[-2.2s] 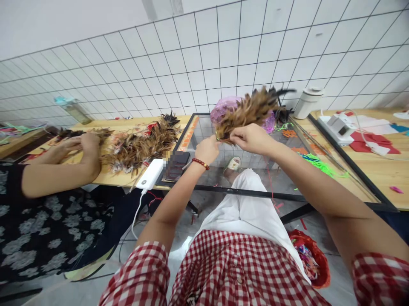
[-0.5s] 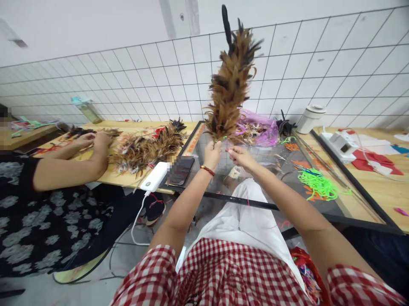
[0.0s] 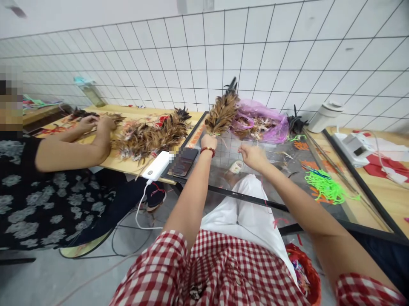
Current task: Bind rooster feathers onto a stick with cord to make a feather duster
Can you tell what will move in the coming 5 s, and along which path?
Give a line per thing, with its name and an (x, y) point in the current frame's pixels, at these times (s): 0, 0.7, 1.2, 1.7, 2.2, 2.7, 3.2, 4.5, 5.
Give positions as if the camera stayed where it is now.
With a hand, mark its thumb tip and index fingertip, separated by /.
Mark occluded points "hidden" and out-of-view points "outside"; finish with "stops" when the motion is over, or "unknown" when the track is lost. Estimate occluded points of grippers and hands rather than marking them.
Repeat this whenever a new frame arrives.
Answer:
brown feather duster: (222, 114) (211, 122) stops
thin red cord: (261, 180) (249, 170) (258, 168) (257, 170) (254, 168) stops
small bunch of brown feathers: hidden hidden hidden hidden (253, 143) (255, 147) (248, 145) (252, 151) (249, 151)
left hand: (214, 136)/(214, 138) (213, 144)/(209, 141) (247, 143)/(247, 140) (248, 141)/(248, 139) (252, 141)/(254, 143) (256, 151)/(258, 151) (248, 138)/(245, 140) (259, 146)/(255, 147) (256, 143)/(252, 145)
right hand: (241, 150)/(239, 152) (254, 163)/(254, 163) (268, 156)/(268, 154) (284, 165)/(285, 166) (252, 137)/(260, 143) (259, 138)/(263, 146) (249, 141)/(252, 147) (252, 141)/(254, 146) (290, 159)/(292, 157)

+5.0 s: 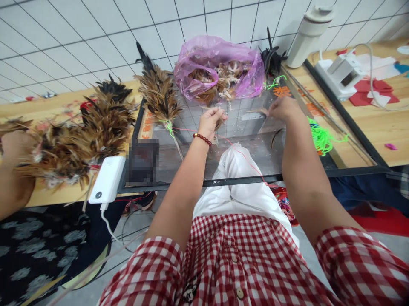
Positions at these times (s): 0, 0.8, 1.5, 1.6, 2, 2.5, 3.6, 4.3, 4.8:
small bunch of brown feathers: (220, 122) (223, 120) (224, 120) (224, 120) (227, 121) (226, 115) (214, 120) (222, 117) (220, 116)
left hand: (226, 108)/(222, 112) (232, 112)/(227, 115) (230, 112)/(227, 115) (230, 112)/(227, 115) (233, 110)/(228, 116) (231, 109)/(228, 113) (209, 108)/(211, 109) (224, 109)/(225, 110) (220, 108)/(221, 110)
right hand: (269, 115)/(272, 112) (231, 112)/(226, 105) (280, 123)/(276, 124) (286, 130)/(279, 129) (233, 117)/(230, 120) (227, 107)/(226, 103) (221, 106)/(219, 108) (228, 93)/(224, 93) (227, 93)/(228, 89)

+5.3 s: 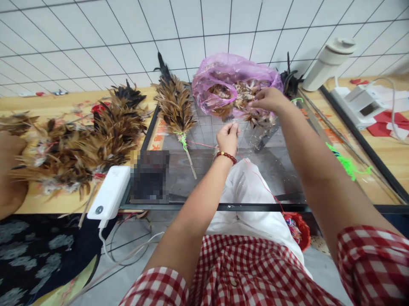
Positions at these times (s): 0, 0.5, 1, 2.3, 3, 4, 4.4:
right hand: (249, 107)/(253, 103) (247, 102)/(247, 100) (234, 114)/(225, 107) (275, 122)/(266, 115) (248, 122)/(242, 126) (267, 115)/(267, 113) (245, 122)/(242, 120)

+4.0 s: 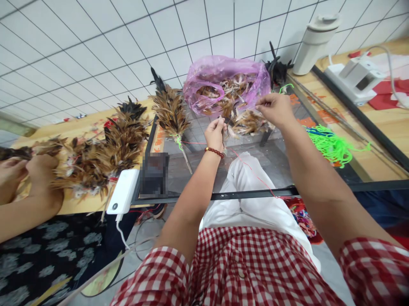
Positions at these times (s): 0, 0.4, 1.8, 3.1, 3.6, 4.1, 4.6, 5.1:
left hand: (223, 119)/(224, 119) (232, 118)/(231, 122) (220, 114)/(221, 122) (220, 117)/(221, 121) (212, 121)/(215, 123) (218, 119)/(219, 120) stops
right hand: (256, 106)/(256, 105) (231, 116)/(230, 115) (236, 121)/(234, 123) (233, 116)/(231, 119) (236, 113)/(233, 113) (235, 100)/(231, 103) (228, 108)/(226, 111) (223, 116)/(223, 118)

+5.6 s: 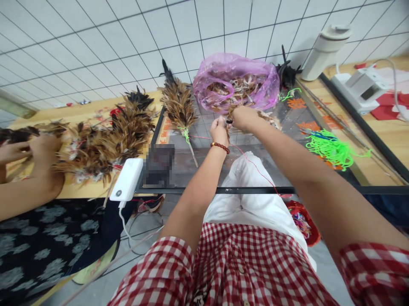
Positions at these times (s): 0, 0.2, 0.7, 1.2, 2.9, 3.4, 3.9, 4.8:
small bunch of brown feathers: (228, 128) (230, 130) (232, 127) (233, 127) (234, 127) (235, 129) (234, 128) (238, 131)
long black feather: (230, 122) (234, 106) (259, 86) hidden (306, 113) stops
left hand: (222, 118)/(224, 120) (226, 117)/(228, 120) (230, 116)/(232, 120) (229, 116)/(231, 120) (233, 116)/(234, 121) (234, 114)/(234, 121) (233, 115)/(234, 121) (238, 121)/(240, 126)
right hand: (233, 122)/(232, 120) (230, 102)/(230, 106) (263, 85)/(266, 84) (272, 94)/(279, 100) (321, 82)/(324, 83) (300, 93)/(307, 96) (297, 101)/(304, 103) (241, 131)/(244, 133)

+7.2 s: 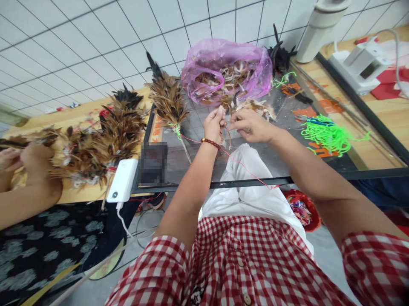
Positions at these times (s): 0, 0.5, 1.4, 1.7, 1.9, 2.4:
small bunch of brown feathers: (226, 122) (228, 116) (233, 115) stops
left hand: (225, 101)/(224, 111) (227, 106)/(227, 110) (238, 106)/(235, 117) (238, 108)/(235, 116) stops
right hand: (236, 132)/(227, 132) (230, 110)/(238, 117) (236, 106)/(233, 105) (232, 111)/(233, 111) (234, 109)/(235, 109) (235, 109)/(236, 112)

